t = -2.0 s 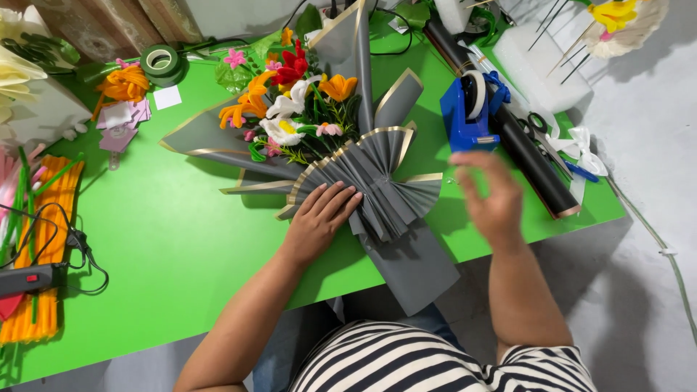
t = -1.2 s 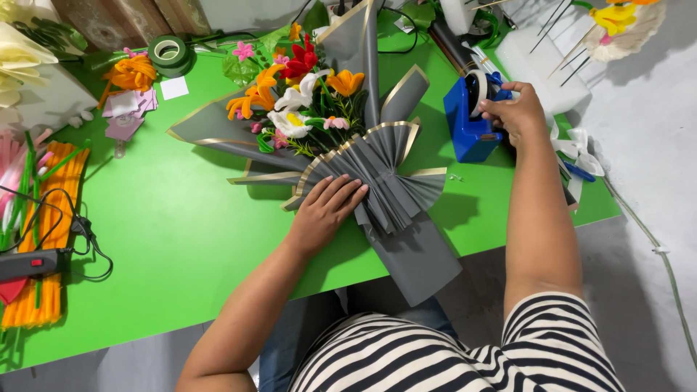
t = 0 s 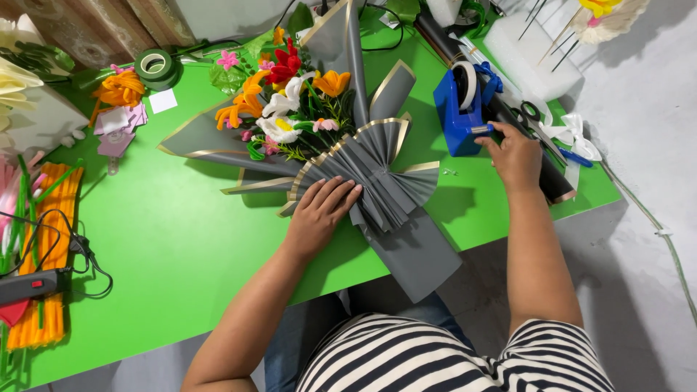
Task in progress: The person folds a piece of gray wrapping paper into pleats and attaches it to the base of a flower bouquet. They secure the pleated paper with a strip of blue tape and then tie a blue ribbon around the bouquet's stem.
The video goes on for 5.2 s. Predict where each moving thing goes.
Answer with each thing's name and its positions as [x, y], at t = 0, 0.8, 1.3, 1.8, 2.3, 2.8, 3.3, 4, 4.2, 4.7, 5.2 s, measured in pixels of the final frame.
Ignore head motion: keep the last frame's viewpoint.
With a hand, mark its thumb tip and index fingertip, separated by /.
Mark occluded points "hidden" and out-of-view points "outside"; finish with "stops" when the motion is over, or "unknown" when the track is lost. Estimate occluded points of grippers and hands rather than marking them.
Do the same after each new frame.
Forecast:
pleated gray paper fan: [371, 180] [355, 189] [361, 181] [367, 177] [365, 180] [364, 182] [366, 182] [365, 181] [366, 181] [367, 185] [369, 179]
strip of clear tape: [481, 132] hidden hidden hidden hidden hidden hidden [362, 186] [363, 187] [374, 179] [374, 179]
left hand: [345, 203]/[361, 188] [336, 197]/[338, 198] [338, 196]/[339, 167] [340, 195]/[344, 158] [346, 198]/[336, 153] [346, 198]/[339, 155] [347, 197]/[339, 155] [344, 196]/[352, 197] [346, 197]/[355, 194] [348, 214]/[358, 211] [368, 233]/[376, 218]
right hand: [479, 138]/[493, 127] [306, 202]/[327, 185] [326, 202]/[338, 190] [349, 197]/[351, 186] [357, 191]/[348, 181] [357, 186]/[360, 180] [354, 186]/[354, 163] [374, 178]/[373, 175] [373, 189]/[372, 182] [376, 227]/[367, 207] [381, 229]/[378, 216]

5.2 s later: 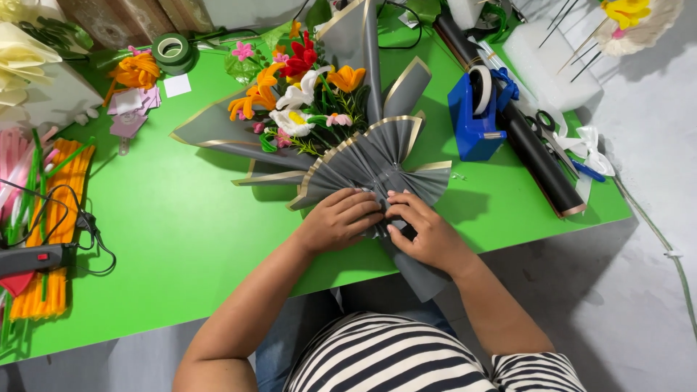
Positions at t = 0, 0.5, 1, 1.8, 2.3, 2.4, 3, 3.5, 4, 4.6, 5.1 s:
left hand: [374, 231]/[383, 217] [384, 222]/[389, 215] [373, 211]/[383, 210] [341, 212]/[359, 197] [363, 186]/[353, 179] [363, 188]/[359, 178] [368, 173]/[365, 178] [364, 177]/[364, 177] [365, 176]/[361, 178] [365, 174]/[365, 176] [355, 174]/[348, 169]
right hand: [387, 228]/[385, 215] [399, 218]/[394, 207] [386, 231]/[385, 217] [390, 230]/[387, 209] [395, 205]/[386, 196] [395, 208]/[386, 197] [396, 205]/[392, 193] [398, 197]/[391, 190] [391, 202]/[391, 192] [396, 195]/[393, 193] [388, 200]/[385, 191]

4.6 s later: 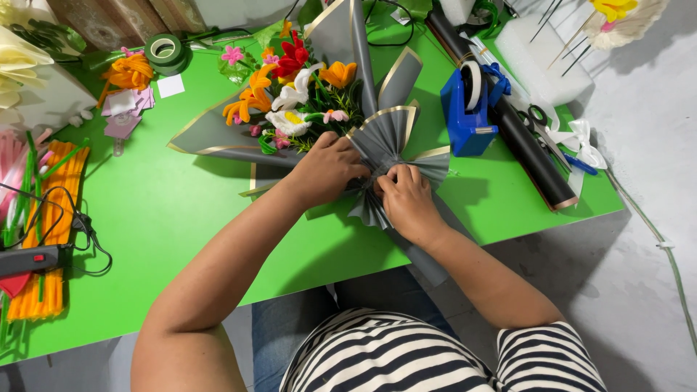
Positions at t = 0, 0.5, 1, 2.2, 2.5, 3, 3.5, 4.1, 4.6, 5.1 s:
flower bouquet in gray wrapping: [328, 122] [327, 121] [327, 122] [327, 123] [328, 122] [327, 122] [328, 122] [325, 126] [322, 127] [316, 138]
pleated gray paper fan: [380, 166] [378, 166] [377, 168] [380, 172] [381, 171] [379, 171] [381, 172] [373, 175] [368, 180] [355, 195]
left hand: [357, 171]/[358, 173] [349, 172]/[341, 167] [352, 168]/[354, 171] [355, 175]/[357, 174] [356, 172]/[356, 171] [357, 173]/[353, 171] [358, 176]/[361, 161] [368, 148]/[379, 141] [376, 236]/[379, 192] [343, 204]/[345, 182]
right hand: [390, 192]/[386, 190] [381, 197]/[379, 188] [382, 196]/[374, 193] [388, 203]/[386, 190] [391, 209]/[392, 204] [391, 208]/[390, 206] [385, 206]/[387, 200] [390, 218]/[386, 181] [404, 208]/[399, 178] [369, 171]/[361, 168]

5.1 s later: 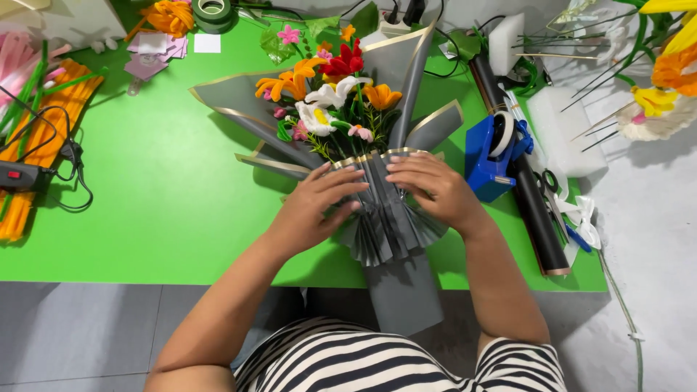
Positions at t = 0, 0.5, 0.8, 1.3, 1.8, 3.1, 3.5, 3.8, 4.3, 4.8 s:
flower bouquet in gray wrapping: [352, 137] [351, 137] [335, 134] stops
pleated gray paper fan: [383, 204] [381, 201] [346, 216] stops
blue ribbon bow: [522, 138] [522, 138] [522, 138] [522, 138] [522, 138] [522, 138] [522, 138] [595, 108] [413, 203] [371, 161]
left hand: [359, 209]/[368, 188] [370, 233]/[372, 189] [352, 219]/[347, 177] [299, 253]/[286, 219] [240, 279]/[245, 261] [150, 120]/[130, 120] [164, 116]/[130, 112] [161, 102]/[128, 94] [378, 252]/[358, 140] [362, 169]/[361, 118]
right hand: [393, 184]/[386, 179] [379, 193]/[376, 172] [415, 182]/[417, 151] [463, 247]/[452, 227] [485, 204]/[437, 183] [542, 207]/[537, 202] [552, 135]/[563, 135] [601, 128]/[610, 121] [453, 205]/[474, 210] [393, 182]/[408, 170]

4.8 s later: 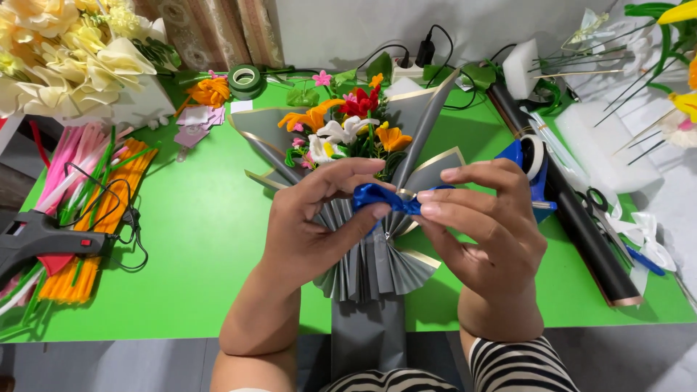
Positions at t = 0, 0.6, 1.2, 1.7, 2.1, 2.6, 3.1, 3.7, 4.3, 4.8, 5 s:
blue ribbon bow: [394, 201] [405, 209] [400, 208] [403, 211] [402, 215] [403, 212] [402, 218] [404, 215] [403, 217] [399, 223] [404, 226]
left hand: [386, 210]/[380, 164] [411, 233]/[395, 165] [405, 217]/[396, 195] [410, 220]/[413, 200] [407, 219]/[410, 201] [405, 218]/[408, 201] [408, 222]/[412, 206] [405, 224]/[411, 205] [405, 224]/[412, 204] [409, 227]/[417, 207] [410, 232]/[419, 211]
right hand: [418, 219]/[431, 207] [439, 215]/[448, 193] [431, 230]/[436, 202] [444, 212]/[447, 209] [434, 225]/[441, 213] [449, 223]/[449, 207] [434, 234]/[444, 218] [445, 226]/[446, 216] [434, 227]/[444, 216] [428, 239]/[428, 222] [435, 229]/[443, 228]

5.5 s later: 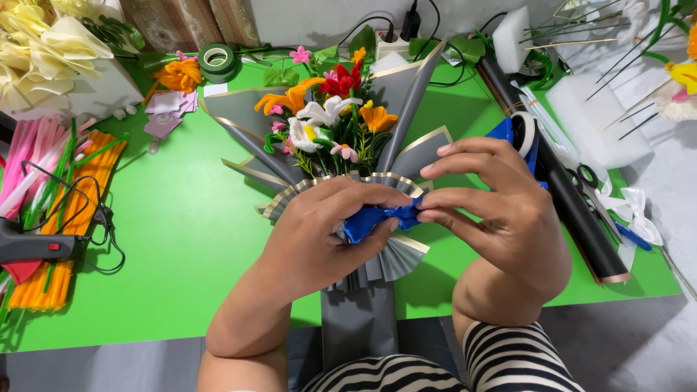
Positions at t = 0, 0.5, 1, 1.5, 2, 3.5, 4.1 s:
blue ribbon bow: [384, 217] [390, 221] [388, 207] [384, 198] [392, 186] stops
left hand: [395, 222]/[404, 198] [386, 229]/[407, 199] [384, 214]/[399, 193] [390, 205]/[383, 193] [379, 194]/[374, 183] [369, 183]/[367, 183] [375, 185]/[384, 172]
right hand: [426, 213]/[424, 204] [429, 202]/[423, 203] [426, 214]/[436, 187] [433, 214]/[440, 164] [417, 199]/[438, 170] [405, 187]/[424, 171] [410, 189]/[429, 167]

